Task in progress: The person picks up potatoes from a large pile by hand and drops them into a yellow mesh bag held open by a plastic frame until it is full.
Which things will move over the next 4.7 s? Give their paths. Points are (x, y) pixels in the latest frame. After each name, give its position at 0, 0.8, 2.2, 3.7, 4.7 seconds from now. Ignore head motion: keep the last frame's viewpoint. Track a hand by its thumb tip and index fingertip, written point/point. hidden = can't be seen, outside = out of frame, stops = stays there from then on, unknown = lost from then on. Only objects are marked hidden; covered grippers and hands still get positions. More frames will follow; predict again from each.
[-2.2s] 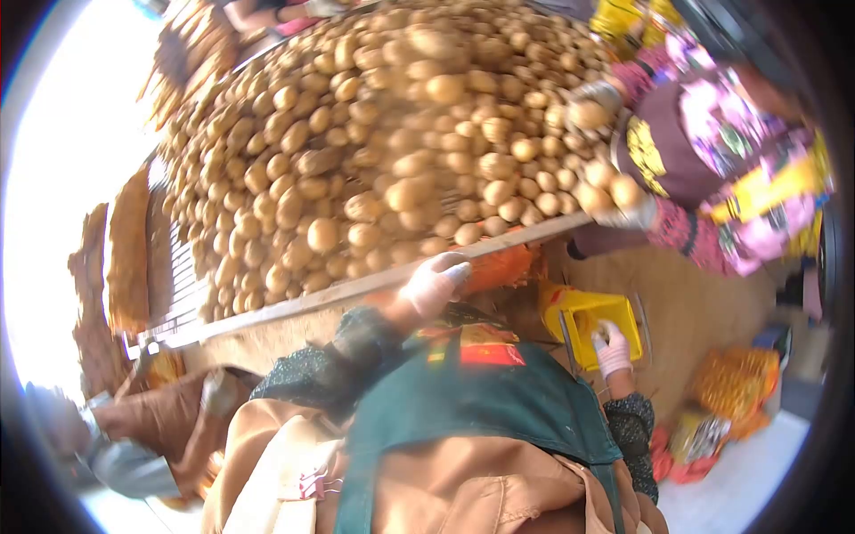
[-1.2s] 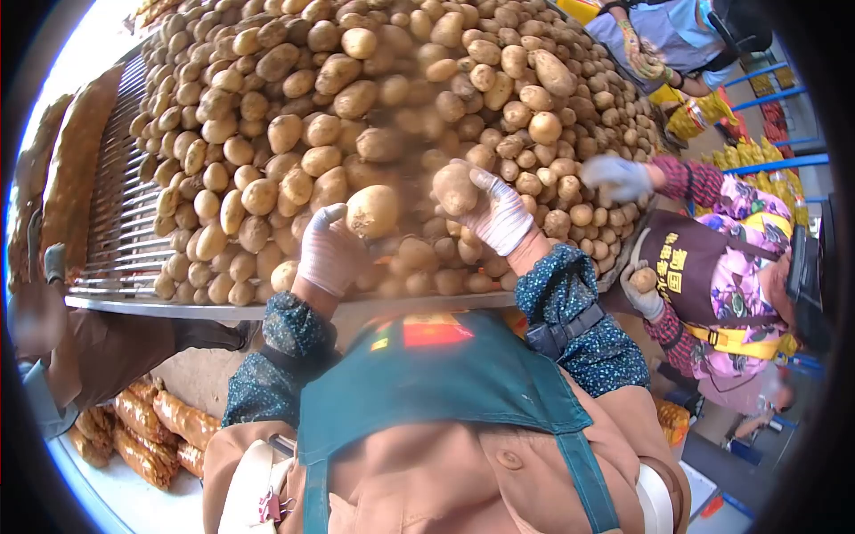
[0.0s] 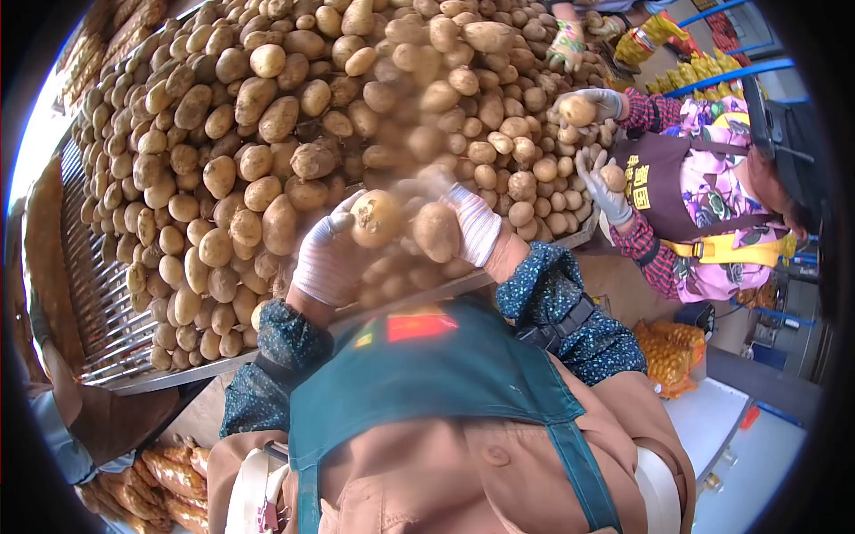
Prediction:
large pale round potato: (377, 218) (374, 259) (415, 223) (414, 267) (402, 258)
brown oval potato: (437, 231) (586, 333) hidden hidden hidden
pair of small potatoes: hidden hidden hidden (445, 221) (562, 329)
left hand: (345, 214)/(379, 192) (351, 228)/(378, 233) (417, 220)/(424, 210) (433, 235)/(431, 221) (406, 218)/(423, 230)
right hand: (436, 169)/(402, 189) (598, 320)/(591, 322) (432, 237)/(431, 219) (442, 204)/(458, 208) (579, 322)/(572, 314)

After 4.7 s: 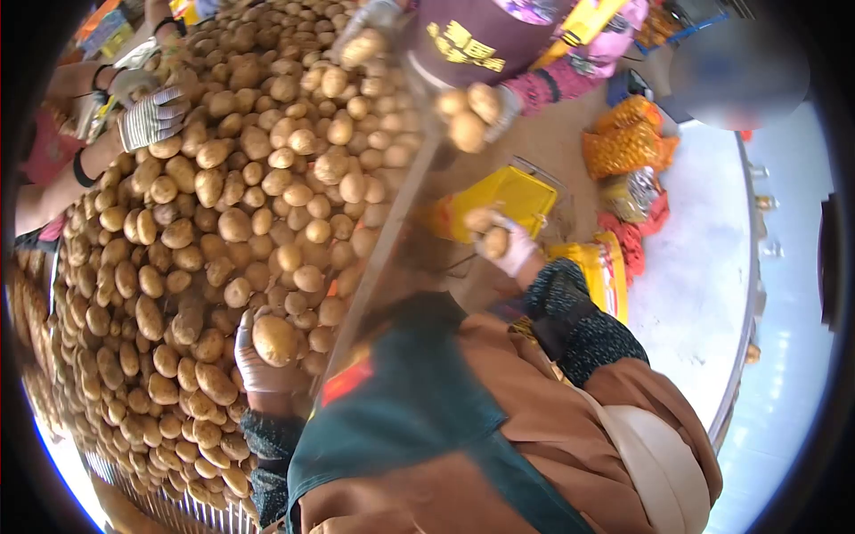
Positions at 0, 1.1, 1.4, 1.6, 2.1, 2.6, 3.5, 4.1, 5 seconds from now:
large pale round potato: (275, 339) (273, 367) (243, 367) (256, 362) (263, 361) (262, 359) (393, 331) (494, 312) (578, 346)
long tan potato: hidden hidden hidden hidden (270, 144) (262, 148) (403, 271) (511, 269) (554, 380)
left hand: (249, 312)/(268, 306) (239, 351)/(257, 345) (214, 344)/(232, 338) (225, 342)/(241, 335) (236, 343)/(250, 338) (234, 341)/(248, 335) (389, 286)/(398, 264) (510, 259)/(512, 266) (589, 328)/(583, 339)
right hand: (495, 213)/(484, 211) (239, 247)/(218, 227) (241, 251)/(226, 217) (237, 228)/(229, 209) (249, 136)/(244, 122) (262, 158)/(262, 136) (428, 266)/(412, 255) (541, 252)/(522, 236) (580, 368)/(587, 338)

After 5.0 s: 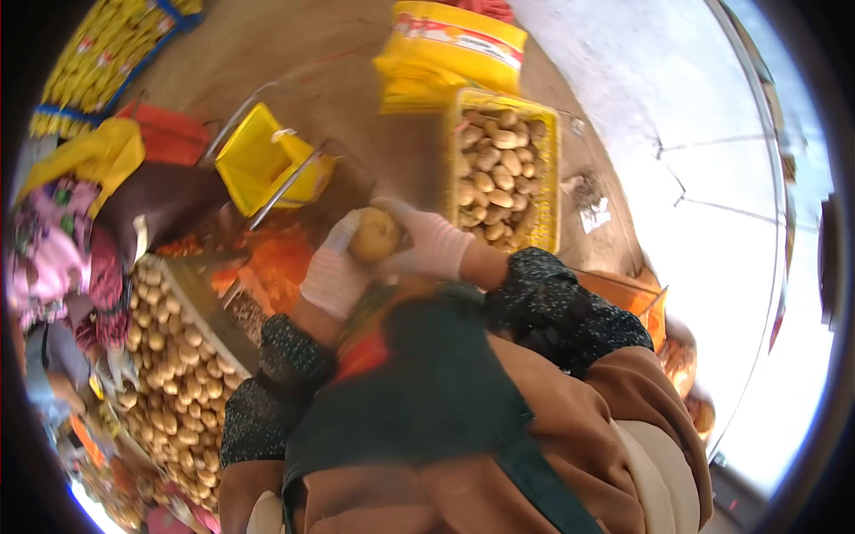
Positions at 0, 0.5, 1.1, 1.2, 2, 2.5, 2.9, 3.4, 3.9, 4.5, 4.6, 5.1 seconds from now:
large pale round potato: (373, 235) (402, 238) (538, 218) hidden hidden hidden hidden hidden hidden hidden hidden hidden
long tan potato: (405, 288) (499, 258) hidden hidden hidden hidden hidden hidden hidden hidden hidden hidden
large oval potato: hidden hidden hidden hidden hidden hidden hidden hidden (245, 501) (257, 511) (257, 515) (260, 521)
pale oval potato: hidden hidden hidden hidden hidden hidden hidden (222, 491) (228, 496) (238, 505) (237, 509) (239, 515)
left hand: (348, 214)/(377, 212) (383, 215)/(401, 218) (436, 238)/(433, 212) (401, 240)/(402, 221) (241, 476)/(234, 478) (225, 463)/(223, 472) (223, 457)/(221, 467) (223, 499)/(220, 487) (234, 505)/(221, 489) (243, 514)/(231, 496) (244, 519)/(230, 500) (246, 524)/(233, 507)
right hand: (385, 274)/(379, 207) (491, 227)/(491, 206) (551, 207)/(538, 204) (544, 217)/(547, 207) (235, 410)/(222, 404) (221, 437)/(218, 440) (223, 434)/(217, 438) (216, 431)/(217, 435) (214, 483)/(205, 482) (197, 471)/(196, 476) (196, 468)/(195, 476) (208, 466)/(201, 466)

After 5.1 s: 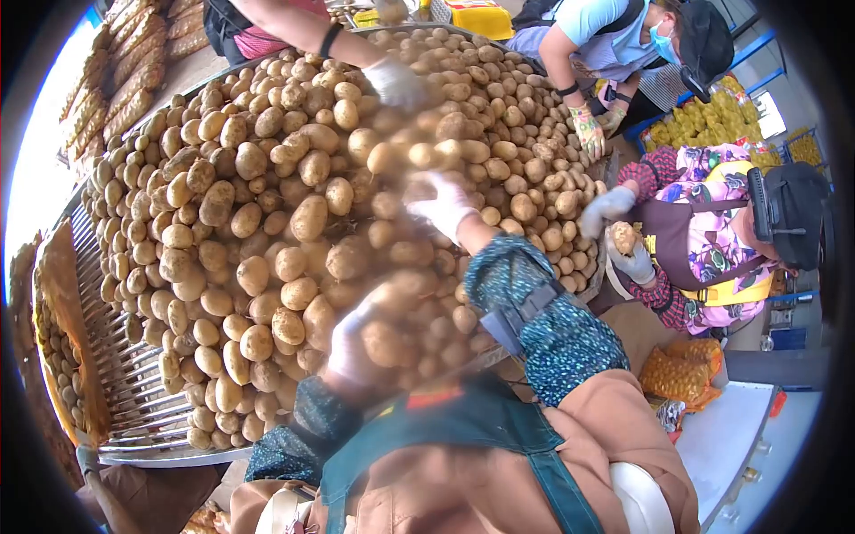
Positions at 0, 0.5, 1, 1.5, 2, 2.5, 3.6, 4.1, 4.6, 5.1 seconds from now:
large oval potato: (385, 344) (440, 342) (539, 372) (525, 339) (443, 320) (422, 301) (403, 301) (451, 311) (555, 371) (597, 387)
pale oval potato: (398, 294) (451, 297) (560, 343) (540, 305) (446, 277) (419, 258) (391, 261) (444, 267) (569, 343) (611, 369)
dark blemished potato: (421, 191) (532, 304) hidden hidden hidden hidden hidden hidden hidden hidden
smooth yellow potato: hidden hidden hidden hidden hidden (453, 191) (427, 266) (477, 277) (575, 364) (609, 387)
plump golden potato: hidden hidden hidden hidden hidden hidden (448, 148) (516, 256) (585, 387) (591, 410)
left hand: (377, 299)/(411, 288) (433, 299)/(462, 299) (556, 330)/(564, 345) (530, 293)/(545, 305) (430, 272)/(460, 279) (393, 254)/(433, 254) (365, 258)/(411, 250) (425, 255)/(465, 252) (566, 326)/(576, 340) (615, 356)/(614, 370)
right hand: (414, 205)/(412, 183) (556, 296)/(536, 283) (554, 476)/(555, 470) (557, 455)/(561, 444) (491, 259)/(498, 247) (456, 182)/(451, 186) (441, 165)/(451, 145) (532, 251)/(511, 237) (591, 382)/(583, 372) (603, 402)/(596, 398)

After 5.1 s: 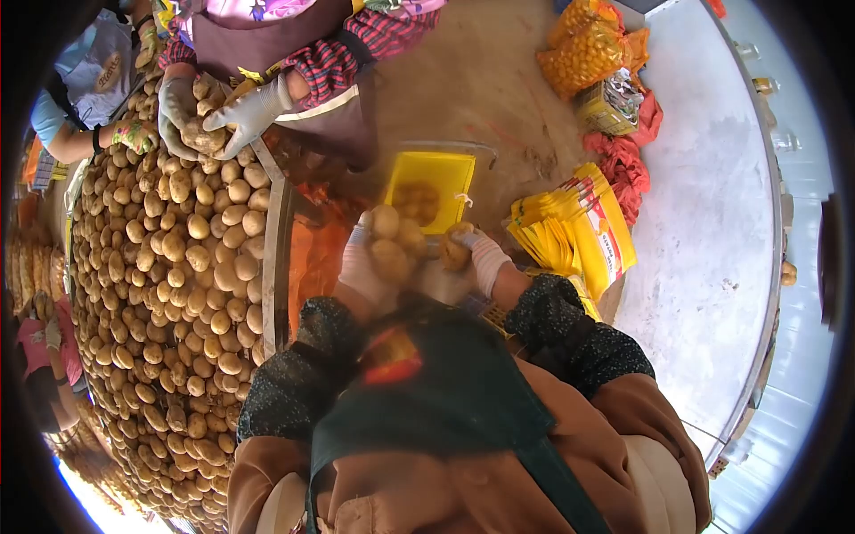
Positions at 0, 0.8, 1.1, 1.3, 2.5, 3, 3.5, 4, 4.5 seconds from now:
round tan potato: hidden hidden hidden hidden (157, 399) (192, 451) (209, 462) (198, 477) (213, 459)
pale round potato: hidden hidden hidden hidden (178, 394) (171, 434) (186, 443) (172, 457) (194, 442)
medium tan potato: hidden hidden hidden hidden hidden hidden hidden (168, 438) (192, 432)
left hand: (363, 210)/(395, 211) (233, 345)/(241, 332) (194, 402)/(196, 388) (193, 422)/(192, 411) (154, 421)/(155, 401) (169, 446)/(165, 417) (181, 454)/(179, 426) (168, 468)/(169, 439) (181, 447)/(186, 421)
right hand: (455, 230)/(452, 227) (308, 258)/(313, 259) (229, 315)/(222, 304) (173, 353)/(164, 348) (158, 397)/(163, 384) (154, 400)/(155, 395) (178, 378)/(163, 351) (182, 450)/(164, 435) (162, 357)/(153, 331)

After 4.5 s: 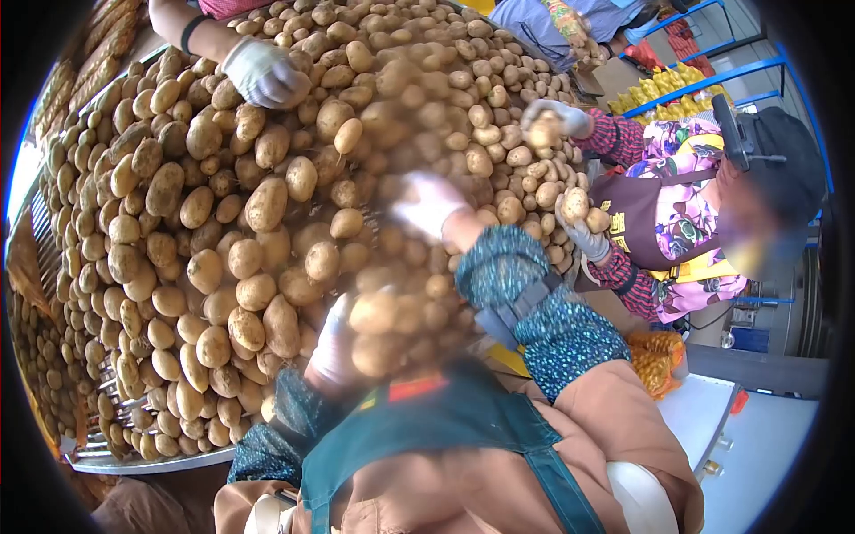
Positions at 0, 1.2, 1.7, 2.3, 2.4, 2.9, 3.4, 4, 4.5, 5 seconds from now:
round tan potato: (377, 354) (368, 321) (364, 321) (365, 319) (358, 321) (402, 327) (524, 352) (588, 362) hidden hidden
pale round potato: (374, 314) (357, 285) (353, 286) (352, 284) (343, 283) (378, 280) (529, 315) (589, 351) hidden hidden
medium tan potato: (410, 312) (393, 280) (387, 278) (387, 275) (381, 275) (419, 276) (543, 329) (597, 352) hidden hidden
small brown potato: hidden (439, 169) (452, 163) (469, 199) (476, 212) (497, 261) (546, 372) hidden hidden hidden
smooth golden potato: hidden hidden hidden (368, 129) (389, 148) (471, 223) (542, 345) (586, 369) hidden hidden
left hand: (345, 292)/(397, 290) (322, 268)/(378, 265) (318, 271)/(377, 266) (320, 269)/(376, 261) (317, 267)/(375, 257) (344, 267)/(413, 260) (527, 293)/(542, 304) (597, 344)/(585, 351) (513, 318)/(496, 299) (409, 309)/(395, 291)
right hand: (398, 210)/(409, 185) (427, 142)/(426, 139) (431, 142)/(427, 136) (382, 156)/(388, 132) (394, 162)/(395, 133) (509, 205)/(457, 220) (557, 339)/(533, 343) (591, 374)/(581, 371) (555, 320)/(557, 305) (462, 169)/(456, 156)

